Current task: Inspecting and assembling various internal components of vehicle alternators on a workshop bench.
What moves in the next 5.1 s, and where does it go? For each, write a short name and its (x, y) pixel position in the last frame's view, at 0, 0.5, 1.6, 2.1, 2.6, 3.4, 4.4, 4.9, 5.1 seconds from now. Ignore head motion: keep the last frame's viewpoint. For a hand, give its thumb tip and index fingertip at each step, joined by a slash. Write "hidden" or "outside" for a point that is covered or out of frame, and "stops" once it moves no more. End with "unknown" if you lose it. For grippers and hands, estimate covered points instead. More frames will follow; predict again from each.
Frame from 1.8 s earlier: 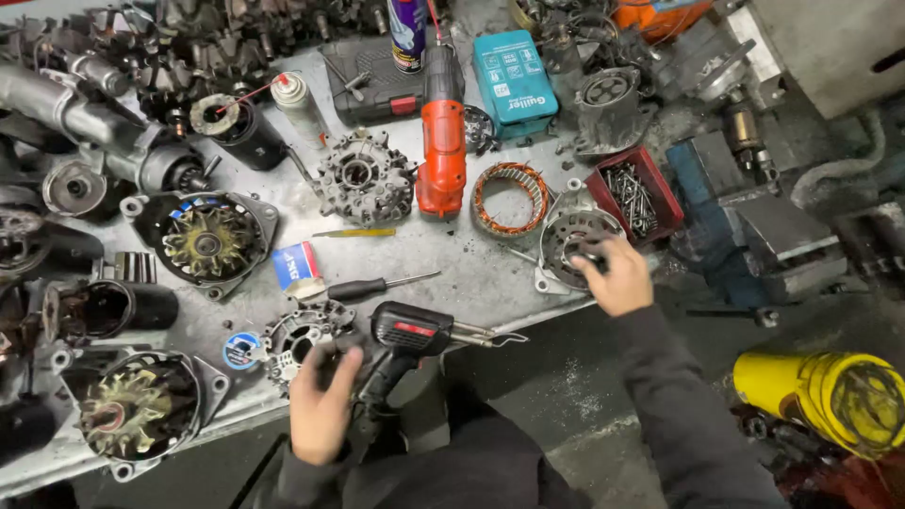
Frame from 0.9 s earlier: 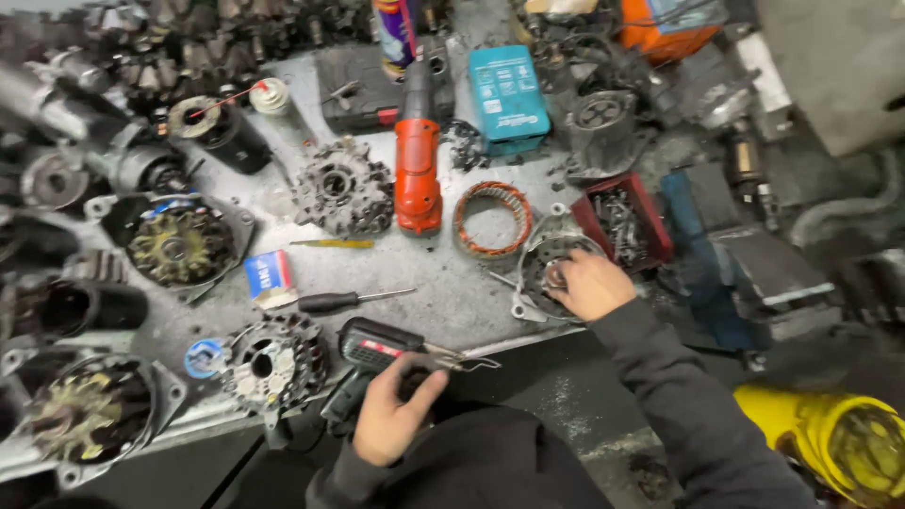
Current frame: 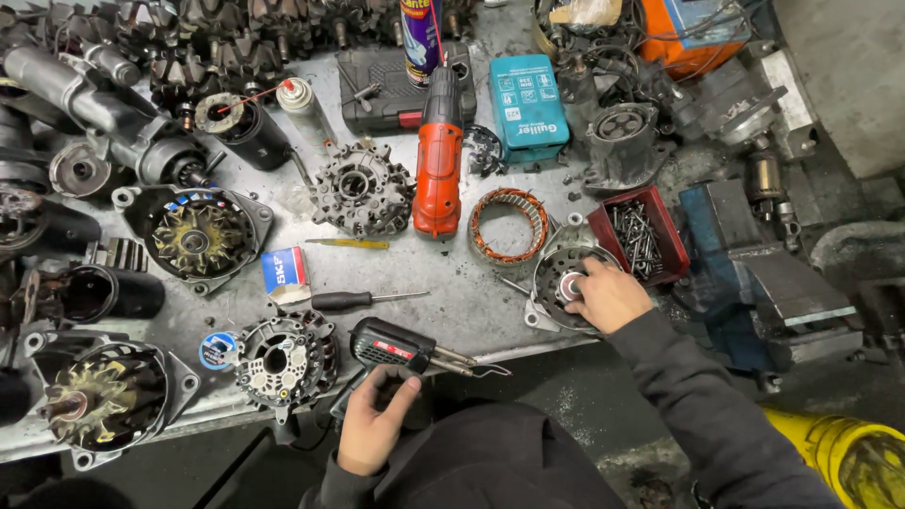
gray slotted alternator front housing: (573, 280) (573, 280) (573, 280) (573, 280) (573, 280) (550, 329) outside outside outside
red-sealed ball bearing: (570, 286) (570, 286) (567, 286) (566, 287) (572, 286) (541, 336) outside hidden hidden
left hand: (415, 384)/(414, 382) (416, 388)/(418, 387) (414, 393)/(414, 391) (413, 396)/(413, 391) (419, 397)/(418, 393) (378, 422)/(381, 404) (216, 457)/(265, 450) (212, 457)/(258, 457) (202, 460)/(248, 461)
right hand: (569, 311)/(584, 290) (571, 308)/(583, 295) (569, 308)/(569, 278) (572, 309)/(568, 283) (597, 268)/(620, 249) (594, 314)/(615, 311) outside outside outside

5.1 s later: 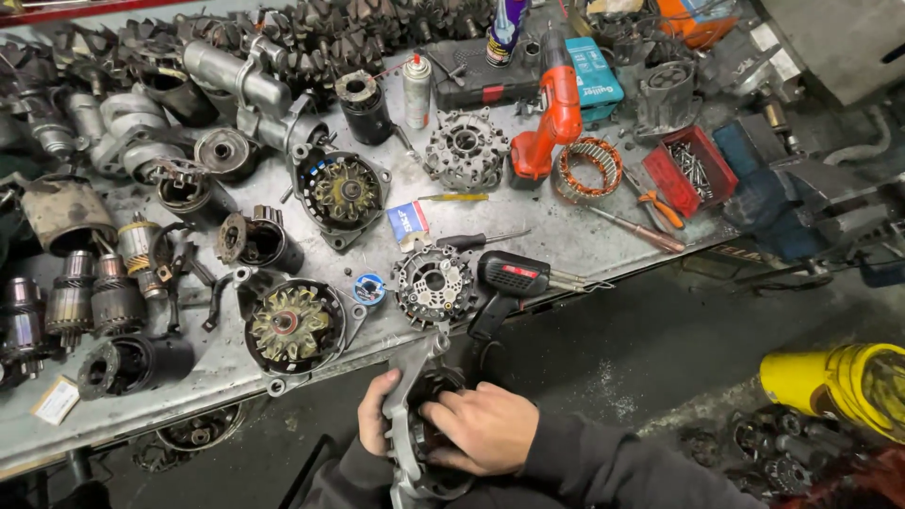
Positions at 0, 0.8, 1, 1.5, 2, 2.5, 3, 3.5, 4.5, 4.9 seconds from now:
gray slotted alternator front housing: (427, 427) (421, 432) (421, 429) (416, 427) (416, 426) (418, 433) (393, 432) (423, 412) (414, 417) (415, 413)
red-sealed ball bearing: hidden hidden hidden hidden hidden hidden (397, 434) (427, 424) (417, 419) (418, 420)
left hand: (392, 371)/(426, 371) (393, 373)/(429, 368) (392, 369)/(430, 368) (387, 366)/(416, 369) (380, 371)/(404, 376) (371, 380)/(402, 375) (334, 391)/(379, 373) (429, 410)/(396, 374) (425, 433)/(371, 378) (412, 402)/(372, 379)
right hand: (438, 463)/(429, 410) (414, 441)/(436, 412) (414, 446)/(433, 413) (425, 452)/(422, 416) (418, 448)/(428, 413) (413, 453)/(430, 417) (413, 398)/(436, 353) (440, 403)/(450, 370) (434, 430)/(446, 377) (425, 406)/(439, 377)

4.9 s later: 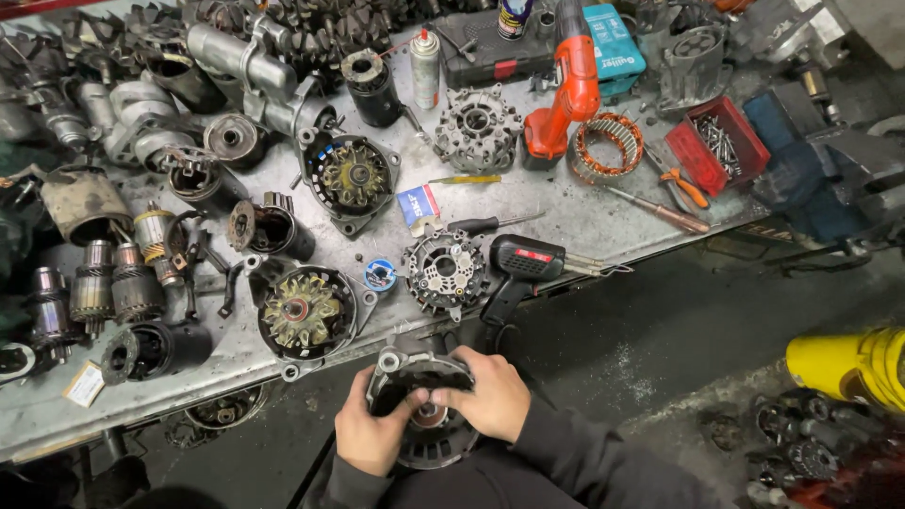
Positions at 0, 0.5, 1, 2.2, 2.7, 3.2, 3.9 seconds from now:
gray slotted alternator front housing: (426, 403) (429, 408) (424, 405) (438, 369) (473, 335) (464, 331) (323, 308)
red-sealed ball bearing: (428, 410) (430, 414) (427, 407) (441, 369) (475, 336) (470, 336) hidden
left hand: (422, 393)/(382, 370) (438, 439)/(394, 380) (424, 413)/(387, 370) (454, 394)/(396, 350) (465, 322)/(416, 319) (485, 347)/(414, 330) (320, 311)/(278, 298)
right hand: (434, 397)/(449, 368) (444, 430)/(457, 378) (441, 414)/(448, 366) (457, 382)/(455, 320) (477, 322)/(474, 283) (486, 337)/(463, 283) (337, 311)/(365, 266)

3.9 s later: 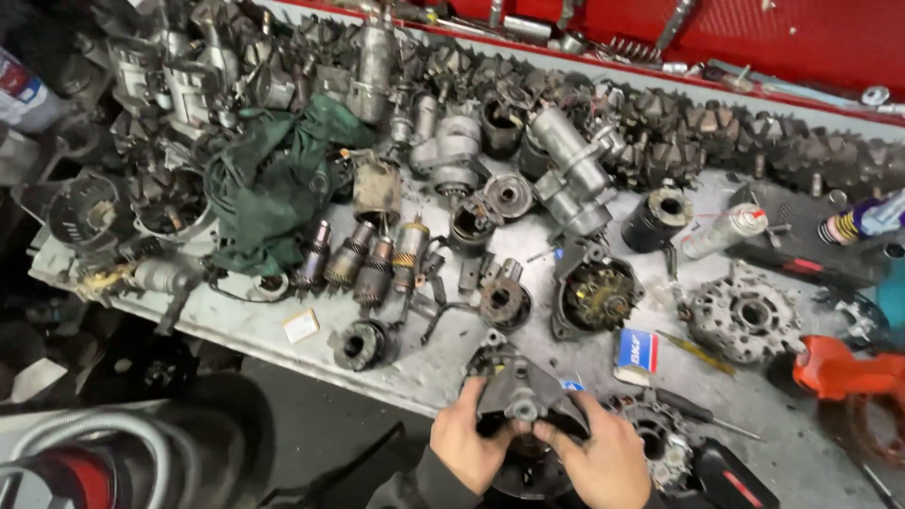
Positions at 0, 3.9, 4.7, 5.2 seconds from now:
gray slotted alternator front housing: (523, 417) outside outside outside
left hand: (527, 427)/(492, 384) outside (497, 457)/(563, 458) (503, 461)/(567, 479)
right hand: (534, 430)/(572, 394) outside outside outside

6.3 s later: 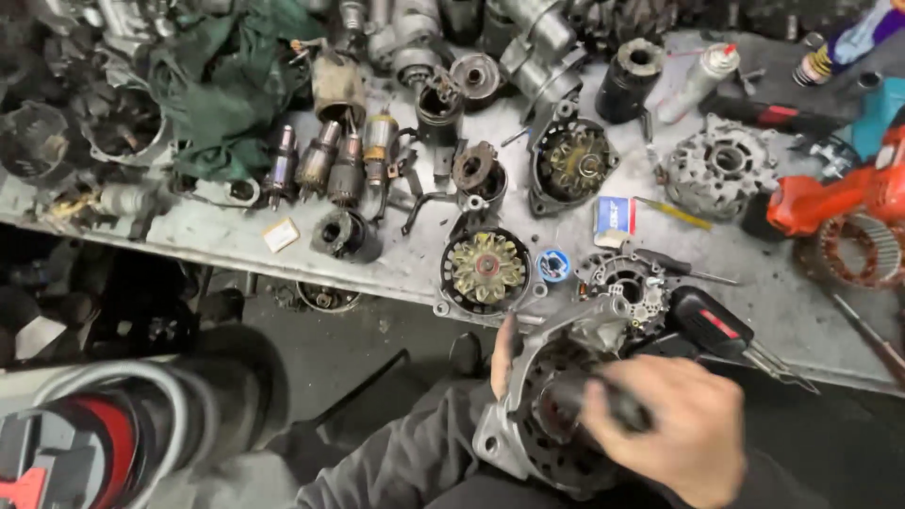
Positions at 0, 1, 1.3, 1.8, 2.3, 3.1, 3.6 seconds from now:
gray slotted alternator front housing: (557, 400) (544, 398) (538, 392) (539, 398) (527, 389) (536, 396) (531, 386)
red-sealed ball bearing: hidden (544, 402) (537, 402) (537, 406) (525, 393) (534, 407) (530, 392)
long steel socket: (601, 399) (598, 399) (571, 379) (573, 391) (610, 408) (580, 396) (607, 404)
left hand: (512, 322)/(567, 319) (495, 311)/(568, 319) (495, 319)/(550, 312) (490, 319)/(547, 315) (482, 316)/(552, 319) (498, 307)/(563, 318) (495, 309)/(561, 325)
right hand: (595, 384)/(614, 378) (607, 379)/(620, 379) (563, 367)/(583, 363) (556, 371)/(576, 369) (589, 386)/(605, 385) (562, 375)/(585, 373) (581, 382)/(600, 386)

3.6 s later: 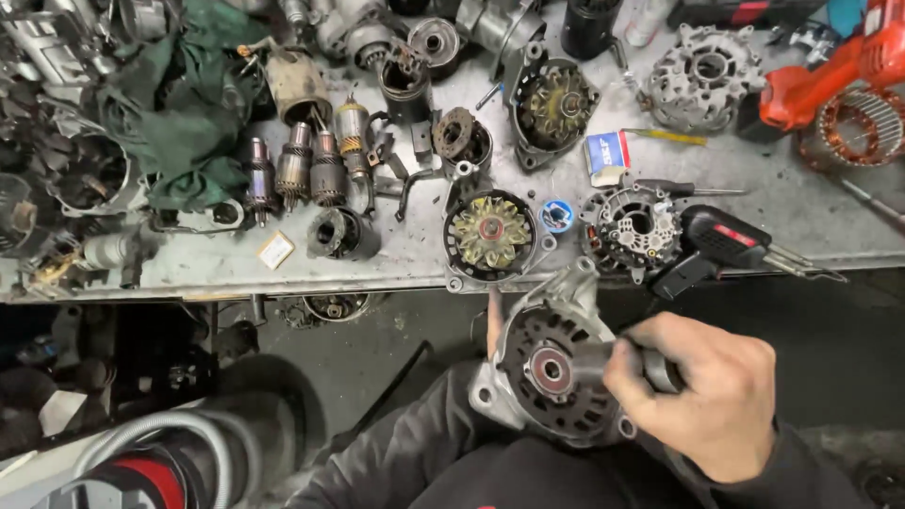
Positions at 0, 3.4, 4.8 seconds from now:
gray slotted alternator front housing: (552, 363) (770, 305) hidden
red-sealed ball bearing: (552, 370) (768, 322) hidden
long steel socket: (628, 365) outside outside
right hand: (598, 349)/(618, 349) (857, 337)/(819, 331) outside

